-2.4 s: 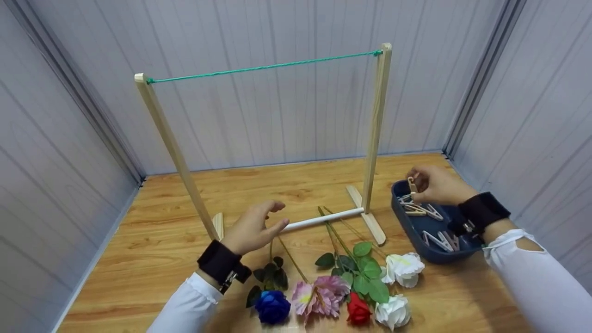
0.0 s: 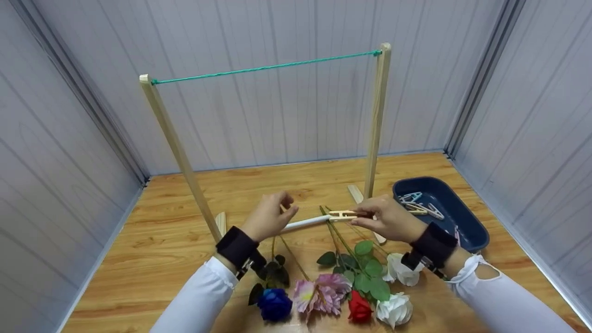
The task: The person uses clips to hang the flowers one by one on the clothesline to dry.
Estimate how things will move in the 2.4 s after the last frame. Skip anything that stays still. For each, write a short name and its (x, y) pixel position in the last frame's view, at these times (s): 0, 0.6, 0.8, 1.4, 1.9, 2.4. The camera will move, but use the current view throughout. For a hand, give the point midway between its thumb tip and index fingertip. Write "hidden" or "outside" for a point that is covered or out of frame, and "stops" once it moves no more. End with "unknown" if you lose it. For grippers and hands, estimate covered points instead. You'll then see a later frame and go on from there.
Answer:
blue rose: (274, 284) (274, 284) (274, 284) (277, 288) (267, 297) (259, 262)
yellow clip: hidden (350, 217) (350, 217) (351, 219) (350, 218) (341, 202)

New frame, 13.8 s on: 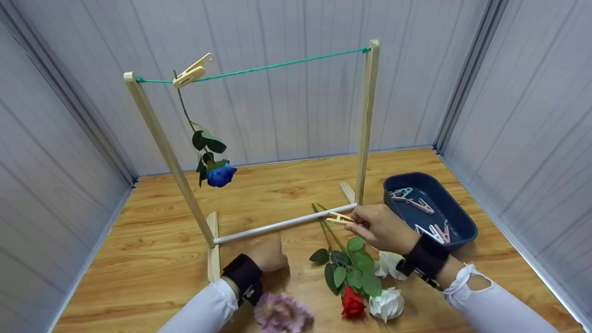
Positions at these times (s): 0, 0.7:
pink flower: (281, 305) (288, 287)
left hand: (276, 259) (296, 242)

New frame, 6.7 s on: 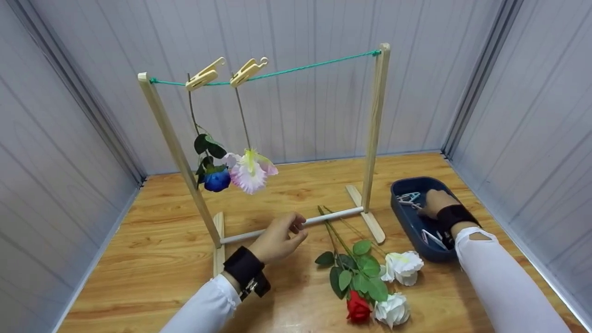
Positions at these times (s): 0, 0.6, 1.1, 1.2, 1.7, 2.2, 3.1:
pale pink clip: hidden (417, 194) (380, 202) (371, 207) (339, 226) (335, 229) (345, 215)

